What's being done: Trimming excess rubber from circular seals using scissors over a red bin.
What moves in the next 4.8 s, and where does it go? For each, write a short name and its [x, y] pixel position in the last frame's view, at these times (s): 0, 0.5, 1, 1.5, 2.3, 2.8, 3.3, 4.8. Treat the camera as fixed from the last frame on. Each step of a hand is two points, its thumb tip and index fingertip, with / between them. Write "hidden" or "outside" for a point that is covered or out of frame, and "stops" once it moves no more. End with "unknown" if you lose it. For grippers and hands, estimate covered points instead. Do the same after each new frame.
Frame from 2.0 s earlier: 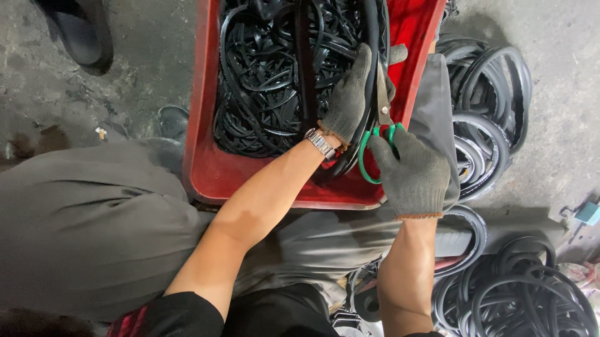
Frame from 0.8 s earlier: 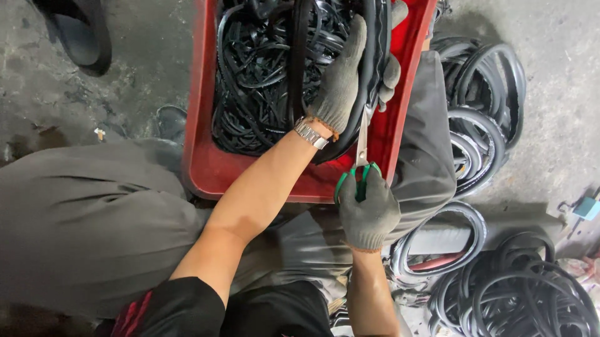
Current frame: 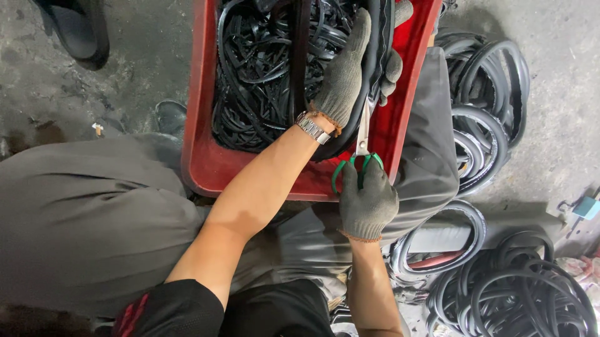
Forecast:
green-handled scissors: [362, 150] [362, 146] [366, 140] [369, 136] [375, 126] [381, 117] [388, 106] [378, 128]
black rubber ring seal: [376, 52] [373, 54] [374, 55] [374, 54] [378, 52] [378, 50] [380, 48] [359, 61]
left hand: [363, 10]/[401, 11] [360, 17]/[401, 17] [364, 26]/[395, 66] [362, 27]/[404, 28] [366, 34]/[404, 39] [368, 37]/[403, 44] [369, 41]/[401, 54] outside
right hand: [348, 164]/[366, 164] [348, 158]/[365, 161] [352, 155]/[367, 158] [356, 152]/[373, 148] [363, 144]/[380, 139] [370, 136]/[385, 143] [378, 125]/[392, 131] [373, 149]/[386, 147]

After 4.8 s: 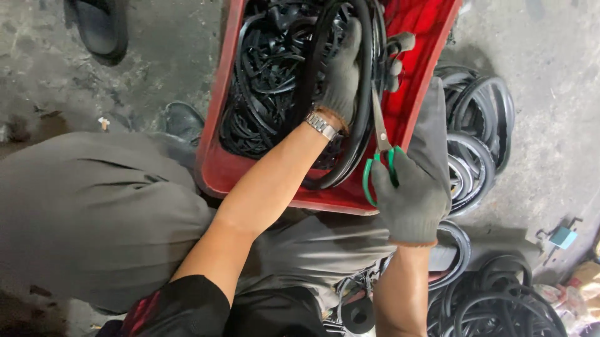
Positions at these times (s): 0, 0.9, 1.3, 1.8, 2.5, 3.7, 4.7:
green-handled scissors: [382, 142] [370, 170] [370, 163] [369, 159] [369, 153] [380, 135] [385, 124]
black rubber ring seal: [367, 80] [390, 72] [390, 73] [383, 73] [382, 74] stops
left hand: [352, 15]/[387, 26] [378, 39]/[416, 33] [379, 43]/[415, 40] [374, 45]/[406, 40] [373, 49]/[404, 48] [375, 54]/[406, 58] [373, 58]/[402, 62]
right hand: [377, 161]/[389, 160] [358, 182]/[372, 186] [359, 175]/[371, 179] [356, 172]/[370, 175] [356, 167]/[372, 169] [369, 150]/[384, 149] [374, 141]/[387, 144]

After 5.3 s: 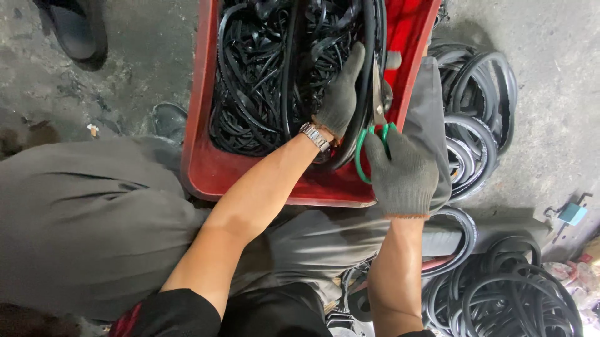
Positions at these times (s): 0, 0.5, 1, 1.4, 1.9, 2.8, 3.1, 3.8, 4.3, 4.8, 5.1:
green-handled scissors: [379, 115] [373, 160] [362, 151] [361, 145] [364, 146] [361, 138] [363, 139] [367, 136] [367, 130] [369, 133] [367, 144]
black rubber ring seal: [370, 58] [381, 54] [384, 48] [382, 50] [381, 52] [375, 50] [376, 50] [380, 53] [378, 51] [377, 52] [374, 55]
left hand: [357, 48]/[381, 75] [357, 3]/[407, 20] [371, 5]/[412, 18] [372, 16]/[404, 10] [372, 17]/[403, 10] [365, 17]/[395, 13] [365, 20]/[398, 19] [372, 27]/[405, 26] [368, 24]/[403, 20] [367, 23]/[402, 25] [359, 16]/[397, 45]
right hand: [371, 135]/[383, 139] [362, 177]/[372, 179] [348, 164]/[365, 166] [347, 158]/[367, 157] [350, 157]/[364, 157] [345, 151]/[365, 154] [348, 152]/[365, 155] [351, 150]/[374, 148] [352, 145]/[374, 140] [356, 147]/[373, 147] [356, 159]/[373, 155]

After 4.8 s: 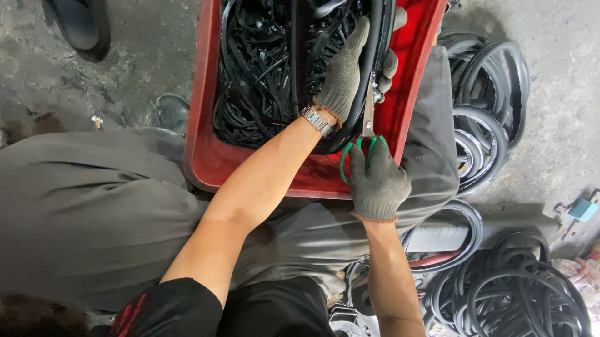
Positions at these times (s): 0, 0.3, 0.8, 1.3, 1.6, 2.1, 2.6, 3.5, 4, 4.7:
green-handled scissors: [368, 130] [366, 142] [361, 161] [358, 157] [356, 156] [357, 151] [360, 151] [359, 151] [358, 148] [361, 141]
black rubber ring seal: [375, 47] [372, 50] [374, 53] [369, 54] [367, 55] [365, 56] [362, 54] [371, 58] stops
left hand: [364, 17]/[402, 18] [356, 10]/[397, 39] [356, 6]/[397, 21] [350, 9]/[389, 24] [348, 9]/[385, 30] [348, 10]/[384, 33] [347, 4]/[381, 27] [354, 12]/[390, 39] [351, 17]/[386, 42] [350, 19]/[383, 48]
right hand: [355, 145]/[372, 145] [355, 157]/[372, 153] [348, 174]/[365, 172] [344, 171]/[360, 176] [343, 169]/[359, 176] [343, 166]/[360, 173] [346, 164]/[361, 171] [345, 165]/[362, 170] [344, 162]/[362, 169] [347, 156]/[365, 163]

